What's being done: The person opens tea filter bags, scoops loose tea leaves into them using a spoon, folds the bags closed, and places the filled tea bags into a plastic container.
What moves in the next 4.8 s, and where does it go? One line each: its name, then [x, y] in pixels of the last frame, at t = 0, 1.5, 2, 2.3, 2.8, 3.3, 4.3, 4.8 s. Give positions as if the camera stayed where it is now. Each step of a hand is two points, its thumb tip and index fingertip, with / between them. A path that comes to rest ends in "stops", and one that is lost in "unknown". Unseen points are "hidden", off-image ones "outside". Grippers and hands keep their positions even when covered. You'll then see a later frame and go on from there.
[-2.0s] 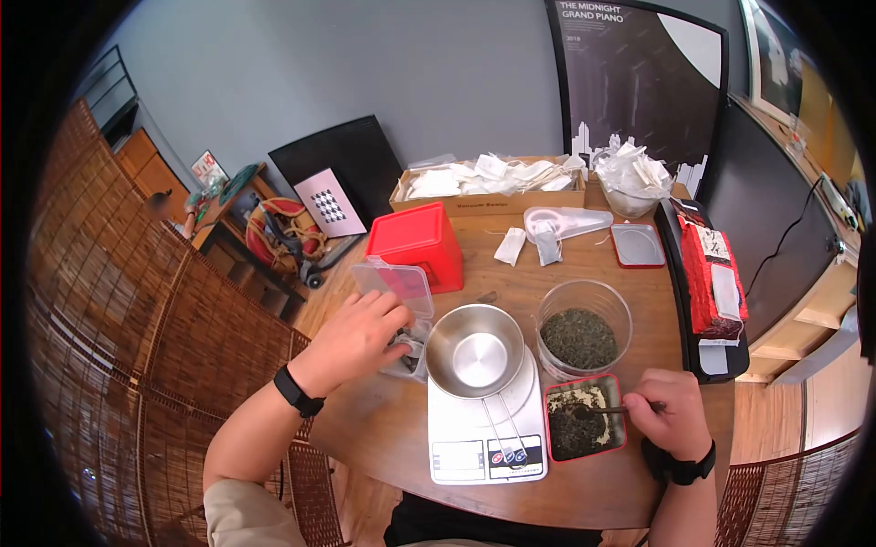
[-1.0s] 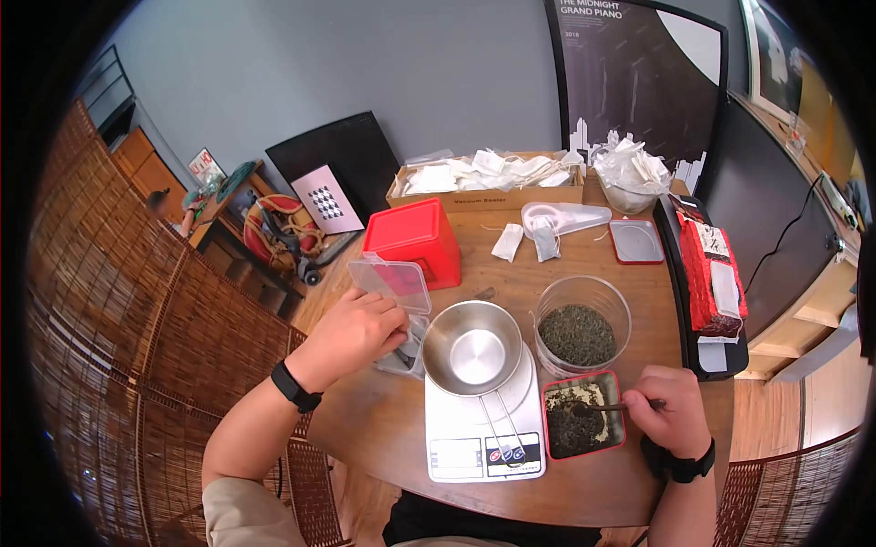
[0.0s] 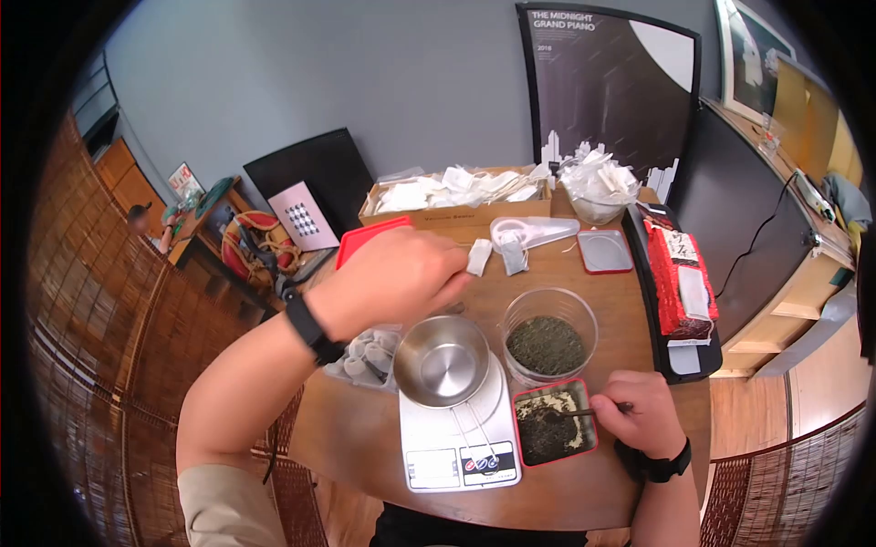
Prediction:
filled tea bag: [513, 256] [362, 314] [369, 345] [368, 347] hidden hidden hidden hidden
white filter bag with long string: [479, 256] [479, 256] [479, 256] [479, 256] [479, 256] [478, 257] [478, 234] [471, 222]
left hand: [460, 282]/[447, 274] [343, 305]/[343, 297] [357, 359]/[355, 352] [355, 356]/[352, 350] [375, 368]/[372, 358] [477, 254]/[468, 244] [465, 227]/[465, 221] [463, 227]/[461, 217]

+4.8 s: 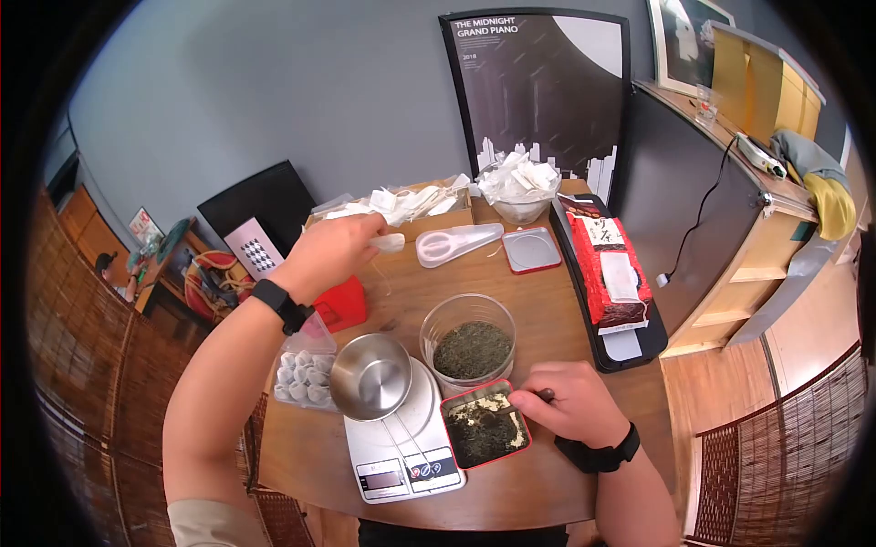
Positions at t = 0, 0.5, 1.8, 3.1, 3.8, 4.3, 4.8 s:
white filter bag with long string: [389, 242] [388, 231] [399, 235] [421, 290] stops
empty white filter bag: hidden hidden hidden [445, 431] [344, 537] outside outside
left hand: [375, 249]/[373, 239] [373, 240]/[370, 227] [384, 239]/[387, 219] [431, 437]/[436, 409] [323, 533]/[330, 522] outside outside
right hand: [511, 399]/[526, 401] [523, 376]/[542, 385] [598, 344]/[600, 335] [484, 448]/[489, 409] outside outside outside

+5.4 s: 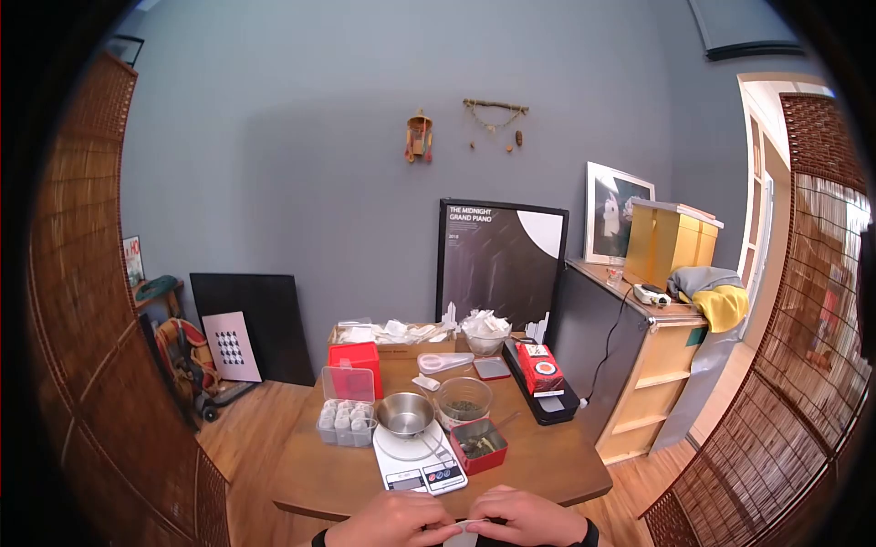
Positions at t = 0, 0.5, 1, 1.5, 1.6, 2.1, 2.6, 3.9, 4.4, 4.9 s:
empty white filter bag: [461, 535] [455, 531] [441, 517] [445, 520] [444, 522] [439, 520] [441, 524] [441, 530] [442, 529] [430, 516]
left hand: [456, 533]/[442, 528] [449, 528]/[440, 525] [437, 514]/[429, 510] [436, 526]/[431, 517] [431, 526]/[429, 516] [426, 525]/[432, 516] [431, 528]/[436, 518] [438, 529]/[438, 521] [435, 526]/[434, 519] [420, 509]/[417, 505]
right hand: [473, 531]/[477, 525] [467, 526]/[470, 520] [465, 513]/[466, 495] [458, 523]/[461, 512] [459, 525]/[462, 513] [453, 530]/[449, 520] [459, 528]/[449, 519] [455, 527]/[456, 521] [460, 523]/[462, 518] [495, 470]/[500, 467]

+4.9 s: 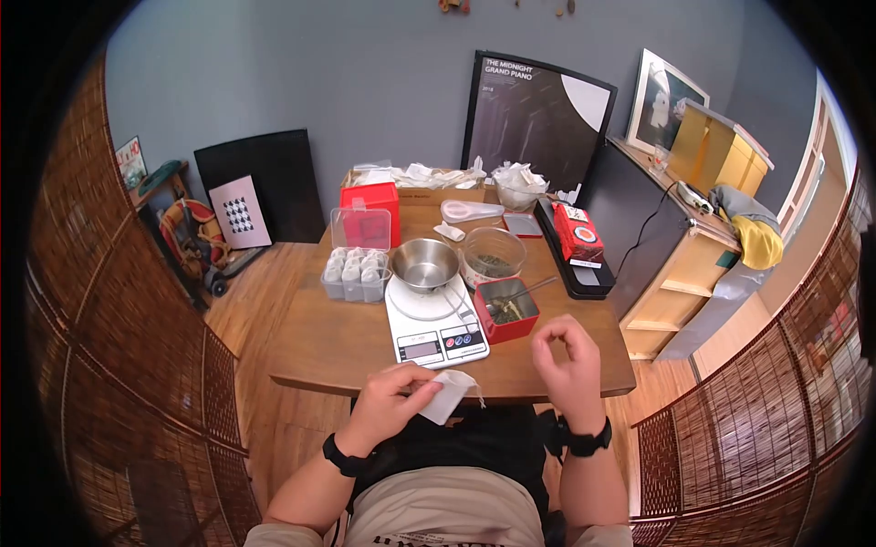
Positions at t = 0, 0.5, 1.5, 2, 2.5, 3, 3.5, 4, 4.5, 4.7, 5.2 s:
empty white filter bag: [446, 395] [403, 354] [415, 374] [416, 377] [417, 379] [418, 380] stops
left hand: [436, 386]/[433, 380] [394, 343]/[396, 343] [408, 362]/[406, 362] [408, 365]/[408, 364] [411, 368]/[409, 366] stops
right hand: [531, 345]/[538, 342] [521, 294]/[528, 293] [490, 361]/[490, 356] [483, 371]/[484, 366] [483, 372]/[484, 368] stops

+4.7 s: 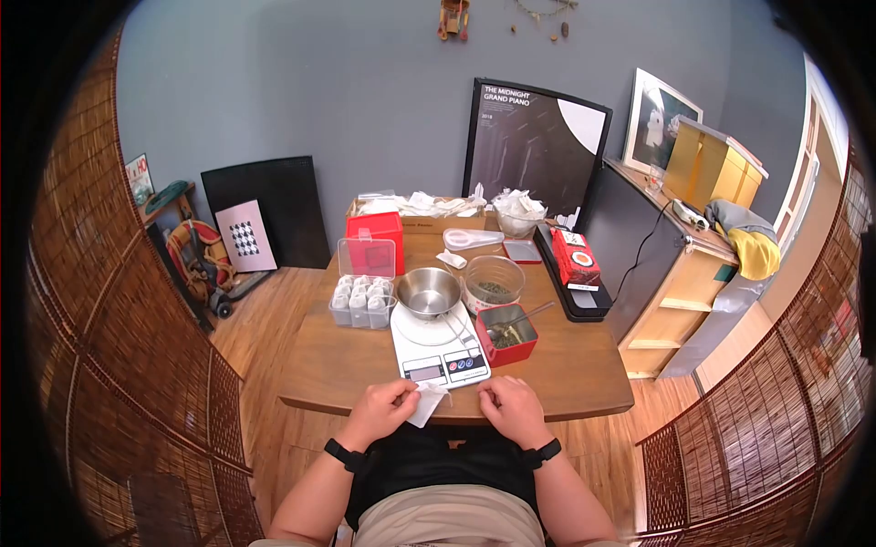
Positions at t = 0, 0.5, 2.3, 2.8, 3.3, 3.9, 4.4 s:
empty white filter bag: [426, 404] [427, 404] [427, 405] [427, 406] [426, 403] [439, 397] [470, 315]
right hand: [483, 395]/[484, 393] [483, 395]/[485, 394] [483, 395]/[483, 393] [482, 394]/[483, 393] [483, 395]/[484, 393] [491, 394]/[492, 391] [545, 316]/[551, 296]

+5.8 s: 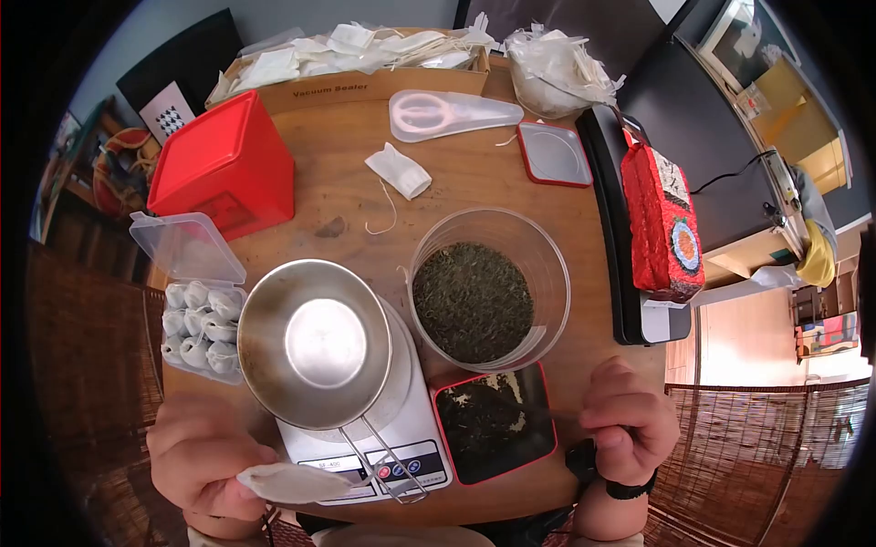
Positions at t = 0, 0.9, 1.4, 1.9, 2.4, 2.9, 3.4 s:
metal spoon: [554, 427] [538, 420] [537, 419] [542, 414] [556, 408] [552, 399] [552, 399]
empty white filter bag: [294, 483] [359, 469] [371, 469] [378, 463] [387, 454] [389, 455] [358, 429]
left hand: [272, 489]/[254, 448] [342, 477]/[324, 456] [345, 474]/[334, 454] [345, 465]/[340, 446] [345, 453]/[352, 441] [347, 454]/[359, 436] [349, 447]/[341, 439]
right hand: [585, 442]/[579, 419] [608, 398]/[585, 400] [601, 386]/[580, 389] [622, 367]/[592, 374] [648, 375]/[618, 380] [632, 382]/[606, 374] [629, 387]/[602, 376]

